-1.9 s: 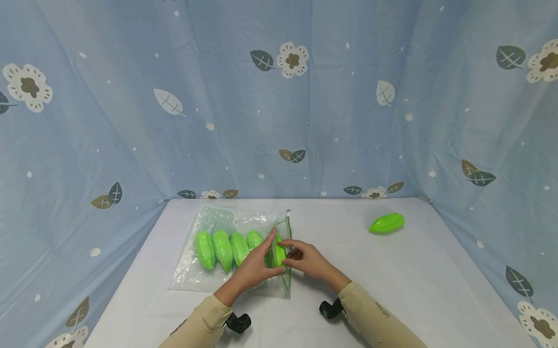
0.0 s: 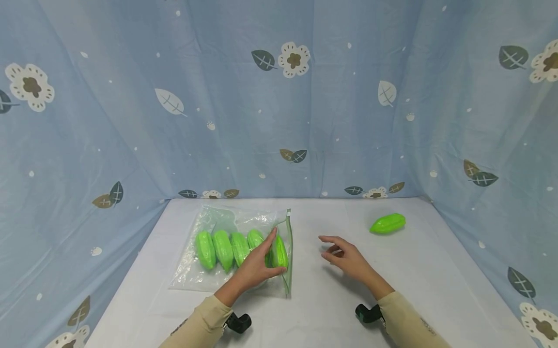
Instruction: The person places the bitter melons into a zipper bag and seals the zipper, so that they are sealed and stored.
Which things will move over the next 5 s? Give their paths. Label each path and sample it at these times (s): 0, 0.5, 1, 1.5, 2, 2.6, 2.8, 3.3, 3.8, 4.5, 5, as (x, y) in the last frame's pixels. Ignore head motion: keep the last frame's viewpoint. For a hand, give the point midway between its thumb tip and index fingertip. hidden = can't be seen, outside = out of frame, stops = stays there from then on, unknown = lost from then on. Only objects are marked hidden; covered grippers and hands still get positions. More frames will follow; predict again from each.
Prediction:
green bitter melon: (388, 224) (388, 224) (388, 224) (388, 224) (388, 224) (388, 224) (387, 223) (386, 224) (384, 227) (374, 237) (362, 246)
right hand: (319, 248) (339, 245) (357, 236) (373, 233) (385, 230) (388, 224) (387, 223) (385, 222) (382, 226) (370, 239) (360, 247)

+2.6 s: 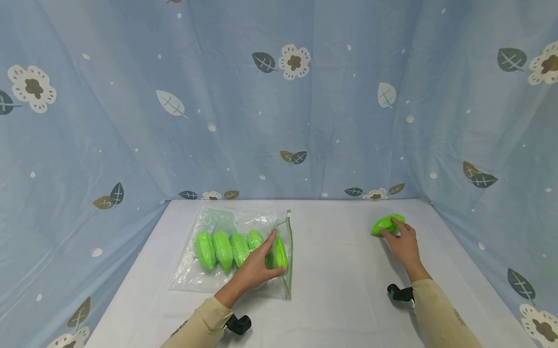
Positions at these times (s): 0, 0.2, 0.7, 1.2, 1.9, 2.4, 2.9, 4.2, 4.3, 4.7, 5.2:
green bitter melon: (388, 225) (387, 225) (386, 225) (384, 228) (373, 238) (362, 247) (353, 252) (331, 257) stops
right hand: (388, 225) (387, 224) (385, 224) (382, 228) (370, 240) (360, 249) (351, 254) (328, 260) stops

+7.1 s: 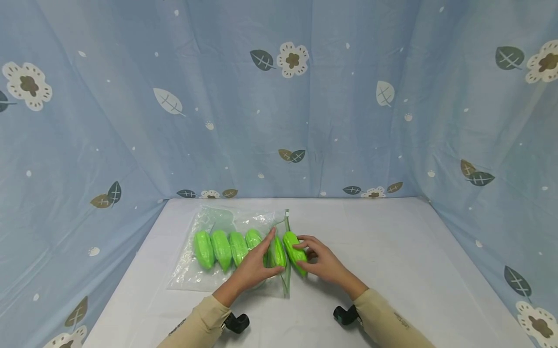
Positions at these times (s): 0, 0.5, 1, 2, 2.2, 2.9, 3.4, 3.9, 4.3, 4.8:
green bitter melon: (296, 253) (292, 253) (291, 253) (286, 253) (285, 253) (280, 253) (278, 253) stops
green bitter melon: (277, 252) (277, 252) (277, 252) (270, 251) (269, 251) (263, 250) stops
green bitter melon: (254, 242) (254, 242) (254, 242) (249, 244) (248, 244) (243, 246) stops
green bitter melon: (238, 248) (238, 248) (238, 248) (233, 250) (232, 250) (227, 251) stops
green bitter melon: (221, 249) (221, 249) (221, 249) (216, 251) (216, 252) (210, 253) stops
green bitter melon: (204, 249) (204, 249) (204, 249) (199, 250) (198, 251) (193, 252) (191, 251) stops
right hand: (292, 257) (290, 255) (290, 252) (285, 252) (284, 252) (278, 254) stops

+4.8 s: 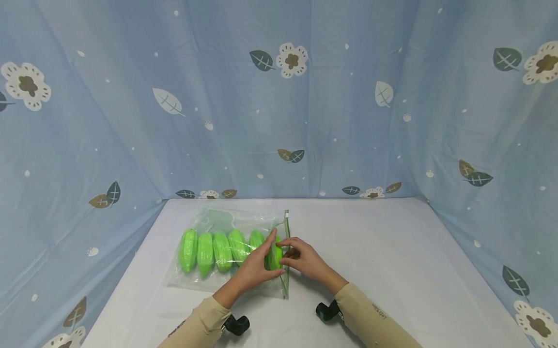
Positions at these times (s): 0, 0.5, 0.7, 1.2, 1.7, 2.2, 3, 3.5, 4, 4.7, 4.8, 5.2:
left hand: (277, 251) (277, 252) (278, 252) (278, 251) (282, 253) (282, 252) (279, 251) (273, 237) (275, 218) (281, 212) stops
right hand: (275, 255) (276, 255) (278, 254) (283, 252) (287, 248) (290, 245) (292, 241) (294, 233) (293, 222) (288, 218) stops

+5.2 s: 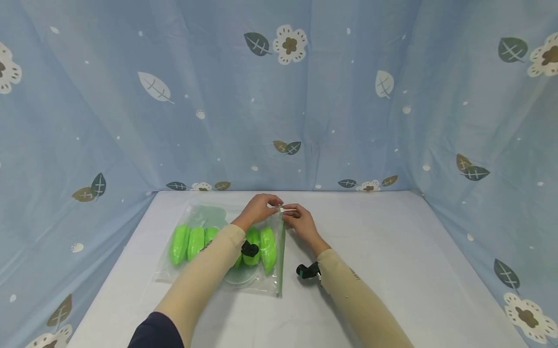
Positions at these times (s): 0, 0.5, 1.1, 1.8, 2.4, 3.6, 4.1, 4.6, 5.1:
right hand: (279, 213) (280, 212) (279, 213) (279, 216) (278, 217) (279, 233) (279, 242) (278, 247) (278, 256)

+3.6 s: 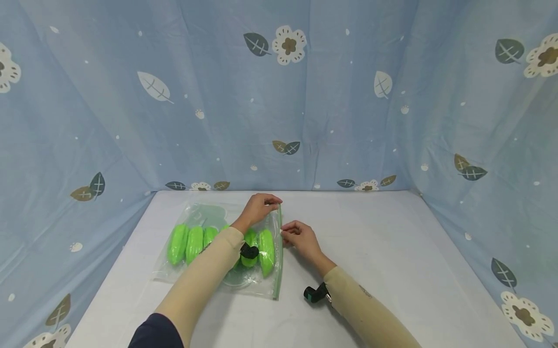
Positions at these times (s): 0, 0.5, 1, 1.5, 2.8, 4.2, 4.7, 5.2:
right hand: (278, 233) (278, 242) (278, 247) (277, 256) (275, 276) (277, 291) (276, 274) (276, 250)

